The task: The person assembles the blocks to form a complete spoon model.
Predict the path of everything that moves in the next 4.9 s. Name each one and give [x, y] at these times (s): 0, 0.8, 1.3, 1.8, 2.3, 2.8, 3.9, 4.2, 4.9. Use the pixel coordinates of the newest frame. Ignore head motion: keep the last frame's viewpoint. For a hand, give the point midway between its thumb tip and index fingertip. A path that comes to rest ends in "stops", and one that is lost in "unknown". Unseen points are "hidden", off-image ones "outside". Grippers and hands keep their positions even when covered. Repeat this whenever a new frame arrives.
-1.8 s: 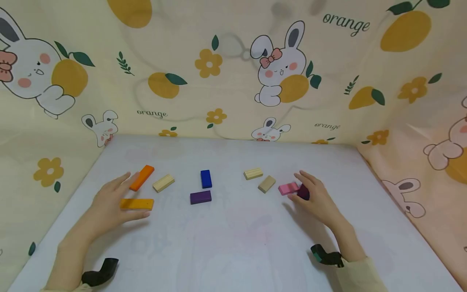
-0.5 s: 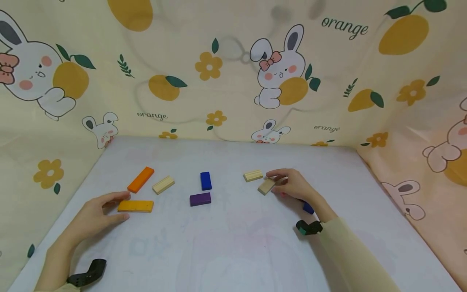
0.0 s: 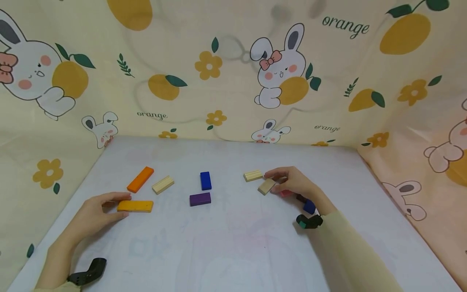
long yellow block: [136, 206] [145, 197] [198, 205] [222, 208] [226, 212] [228, 213] stops
tan wooden block: [267, 186] [266, 186] [266, 186] [267, 186] [266, 186] [266, 186] [264, 186] [259, 186] [235, 190]
left hand: [135, 205] [143, 198] [196, 206] [222, 209] [230, 211] [233, 212] [233, 207] stops
right hand: [272, 183] [272, 181] [272, 181] [272, 181] [272, 181] [272, 181] [271, 184] [267, 185] [243, 190]

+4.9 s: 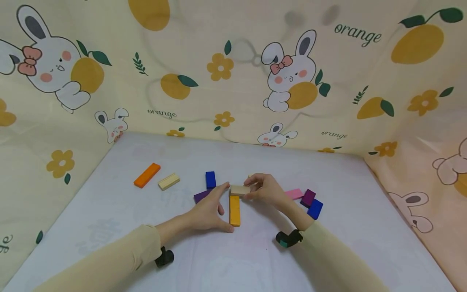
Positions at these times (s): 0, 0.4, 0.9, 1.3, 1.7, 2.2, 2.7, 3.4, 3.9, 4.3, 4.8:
right hand: [248, 191] [245, 191] [246, 189] [246, 190] [247, 190] [246, 190] [253, 185] [283, 179] [300, 185] [314, 189] [324, 201]

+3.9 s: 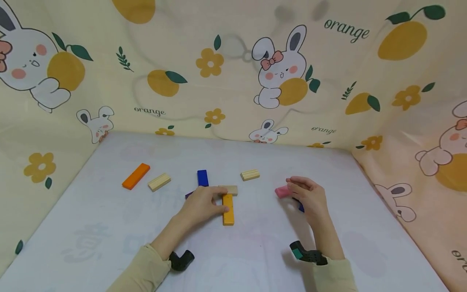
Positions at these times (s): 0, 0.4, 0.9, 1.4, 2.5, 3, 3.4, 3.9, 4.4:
blue block: [301, 208] [301, 208] [301, 208] [301, 208] [307, 204] [297, 199] [275, 204] [246, 221] [236, 237]
right hand: [292, 181] [306, 185] [315, 196] [312, 198] [312, 200] [301, 196] [279, 203] [250, 219] [239, 235]

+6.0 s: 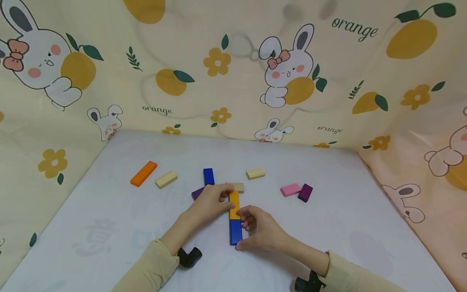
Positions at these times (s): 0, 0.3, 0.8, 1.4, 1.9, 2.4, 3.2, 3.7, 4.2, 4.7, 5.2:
magenta-purple block: [305, 192] [305, 192] [305, 192] [305, 192] [305, 192] [305, 192] [305, 193] [305, 193] [289, 202] [258, 248] [245, 261]
right hand: [241, 229] [241, 230] [241, 230] [245, 225] [299, 192] [315, 190] [311, 194] [311, 193] [297, 205] [264, 248] [252, 261]

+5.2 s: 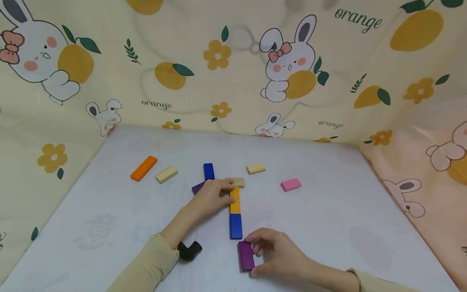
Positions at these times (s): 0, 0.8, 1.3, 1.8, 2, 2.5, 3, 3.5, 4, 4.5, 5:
magenta-purple block: [246, 255] [237, 253] stops
right hand: [252, 256] [244, 251] [243, 253] [244, 253] [244, 253] [244, 253] [252, 207] [241, 209] stops

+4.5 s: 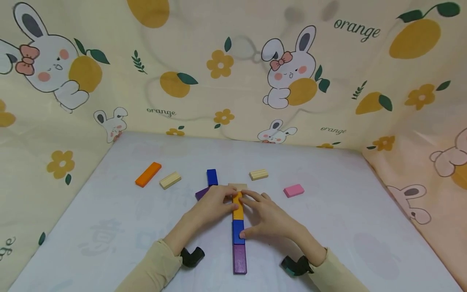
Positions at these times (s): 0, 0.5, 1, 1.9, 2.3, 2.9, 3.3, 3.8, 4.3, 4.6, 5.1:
long orange block: [148, 174] [148, 174] [148, 174] [149, 173] [149, 174] [148, 174] [148, 173] [148, 171] [154, 161] [160, 158] [195, 161]
left hand: [244, 198] [172, 167] [148, 173] [150, 177] [150, 177] [149, 177] [147, 176] [147, 173] [151, 164] [158, 162] [193, 164]

